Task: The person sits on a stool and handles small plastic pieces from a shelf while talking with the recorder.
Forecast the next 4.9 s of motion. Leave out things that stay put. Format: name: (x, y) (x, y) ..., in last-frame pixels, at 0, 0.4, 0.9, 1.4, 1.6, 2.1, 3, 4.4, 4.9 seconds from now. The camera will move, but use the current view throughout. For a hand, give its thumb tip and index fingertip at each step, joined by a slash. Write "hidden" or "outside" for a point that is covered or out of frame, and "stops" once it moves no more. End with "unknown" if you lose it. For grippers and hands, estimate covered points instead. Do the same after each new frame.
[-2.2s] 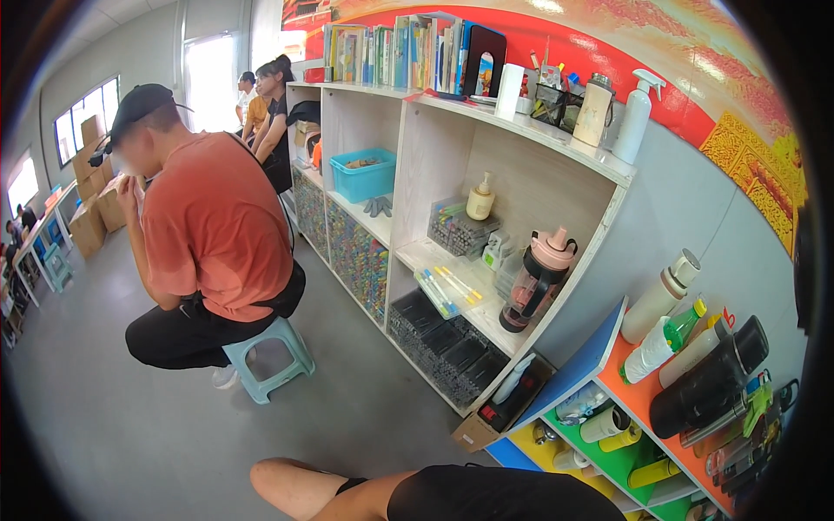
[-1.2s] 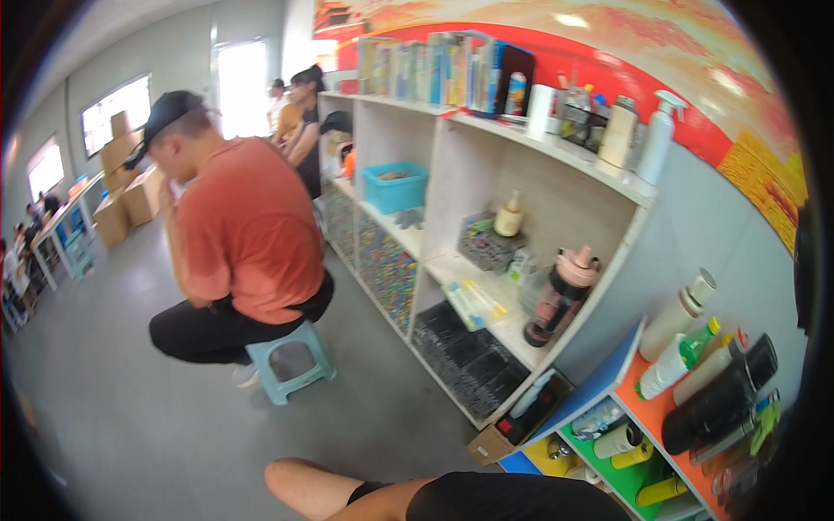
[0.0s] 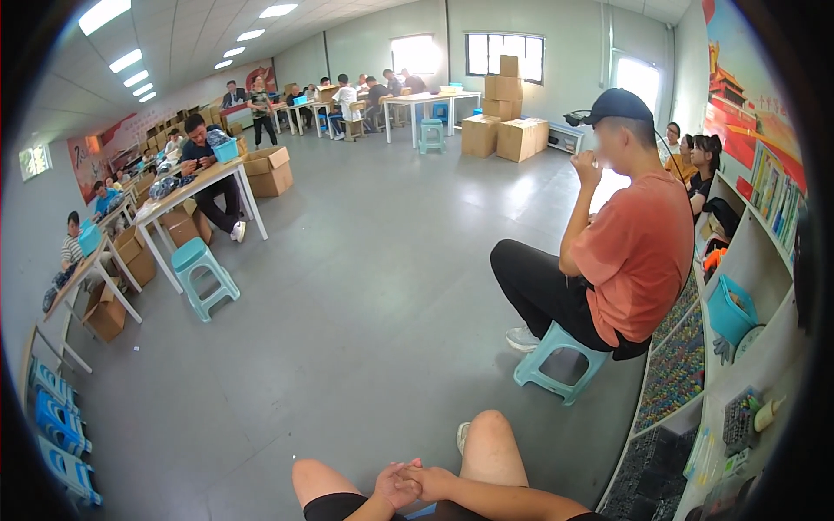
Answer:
left hand: (401, 466)/(418, 463) (408, 475)/(419, 475) (399, 481)/(404, 482) (404, 482)/(411, 491) (413, 479)/(420, 489) (415, 479)/(423, 491) (406, 475)/(405, 493) (415, 475)/(412, 497) (413, 472)/(408, 497)
right hand: (410, 487)/(395, 478) (408, 493)/(402, 485) (392, 496)/(398, 494) (397, 504)/(401, 500) (400, 504)/(400, 501) (395, 505)/(402, 506) (400, 506)/(402, 506) (410, 504)/(409, 506) (408, 501)/(407, 504)

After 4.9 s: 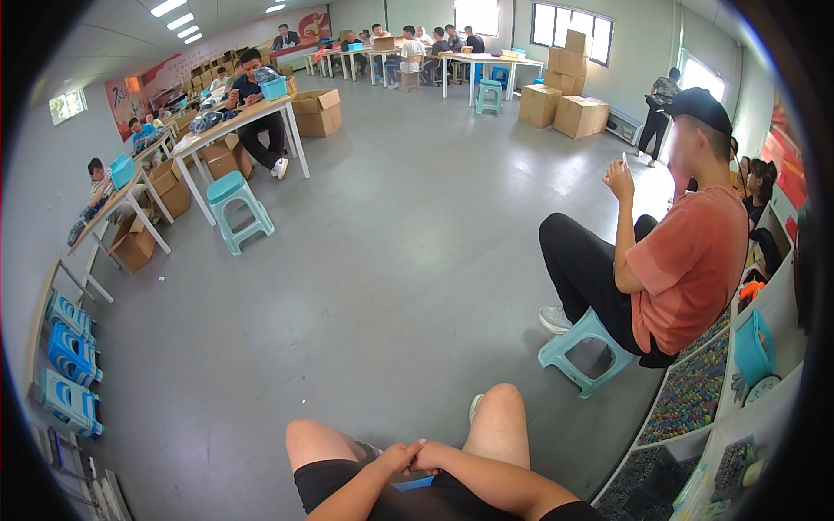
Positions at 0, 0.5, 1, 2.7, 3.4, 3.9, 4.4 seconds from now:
left hand: (423, 440)/(412, 464) (404, 446)/(400, 465) (415, 444)/(412, 456) (424, 450)/(412, 464) (423, 448)/(412, 463) stops
right hand: (411, 469)/(409, 472) (405, 475)/(407, 473) (413, 477)/(411, 473) (412, 485)/(401, 473) (411, 480)/(404, 470) stops

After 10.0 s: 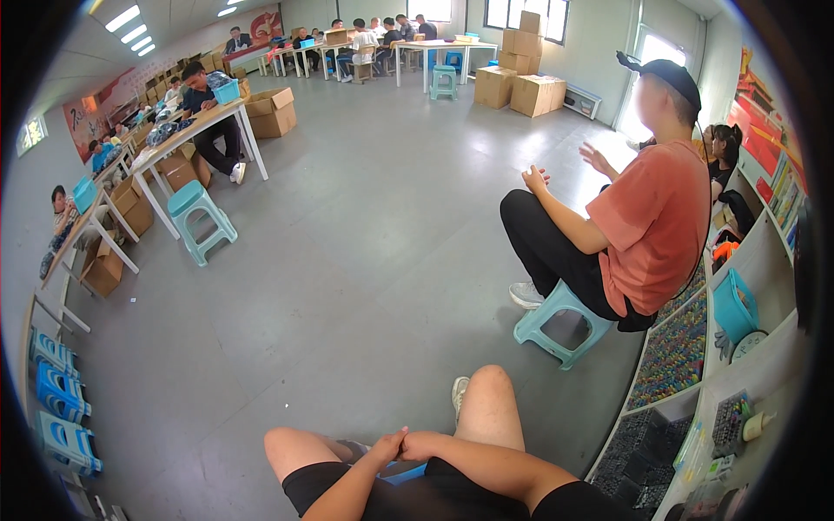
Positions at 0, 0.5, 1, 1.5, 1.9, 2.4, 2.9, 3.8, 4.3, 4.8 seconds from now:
left hand: (405, 428)/(408, 447) (403, 427)/(409, 444) (408, 443)/(413, 449) (401, 436)/(412, 433) (385, 420)/(408, 428) (390, 421)/(406, 430) (402, 423)/(408, 434) (408, 444)/(410, 437) stops
right hand: (401, 460)/(403, 458) (402, 457)/(410, 458) (401, 460)/(407, 458) (401, 447)/(405, 446) (397, 438)/(405, 441) (398, 436)/(406, 441) (401, 437)/(408, 438) (402, 451)/(407, 446) (400, 455)/(394, 445) (405, 450)/(397, 445)

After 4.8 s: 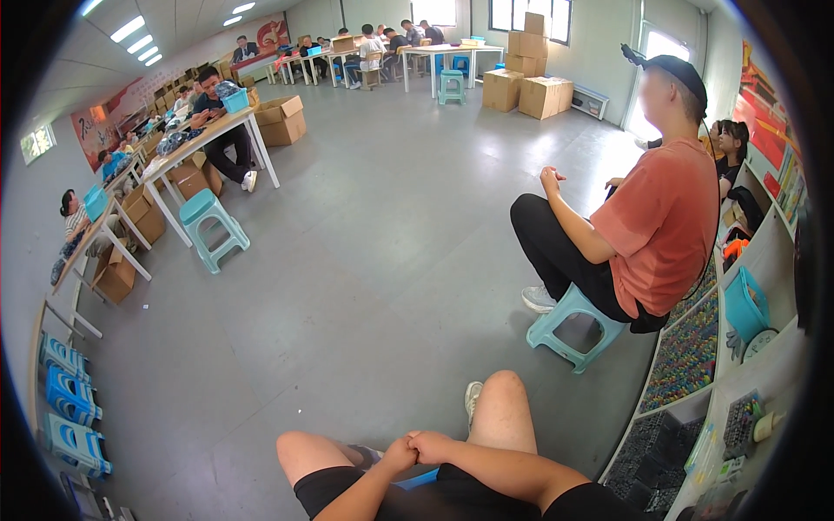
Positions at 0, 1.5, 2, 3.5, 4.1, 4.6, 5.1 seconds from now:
left hand: (419, 447)/(421, 444) (420, 450)/(427, 449) (421, 451)/(427, 448) (421, 469)/(421, 454) (433, 471)/(434, 449) (421, 452)/(414, 419) (428, 457)/(431, 421)
right hand: (417, 455)/(409, 450) (419, 459)/(420, 453) (421, 456)/(417, 453) (421, 465)/(419, 457) (433, 460)/(422, 449) (420, 437)/(417, 416) (415, 439)/(410, 433)

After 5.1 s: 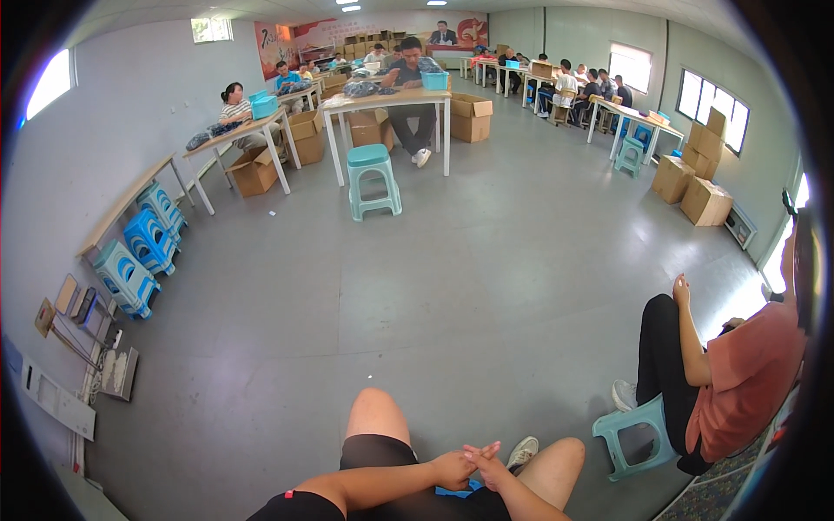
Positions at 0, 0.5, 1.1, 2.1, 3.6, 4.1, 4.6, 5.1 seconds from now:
left hand: (469, 477)/(496, 448) (463, 475)/(489, 450) (468, 480)/(493, 453) (464, 481)/(484, 447) (454, 478)/(462, 474) (450, 485)/(461, 479) (439, 488)/(443, 485) (464, 490)/(464, 482)
right hand: (468, 456)/(464, 448) (474, 450)/(466, 448) (472, 464)/(465, 448) (466, 461)/(472, 461) (448, 464)/(458, 468) (443, 468)/(449, 470) (443, 465)/(447, 466) (445, 455)/(442, 459)

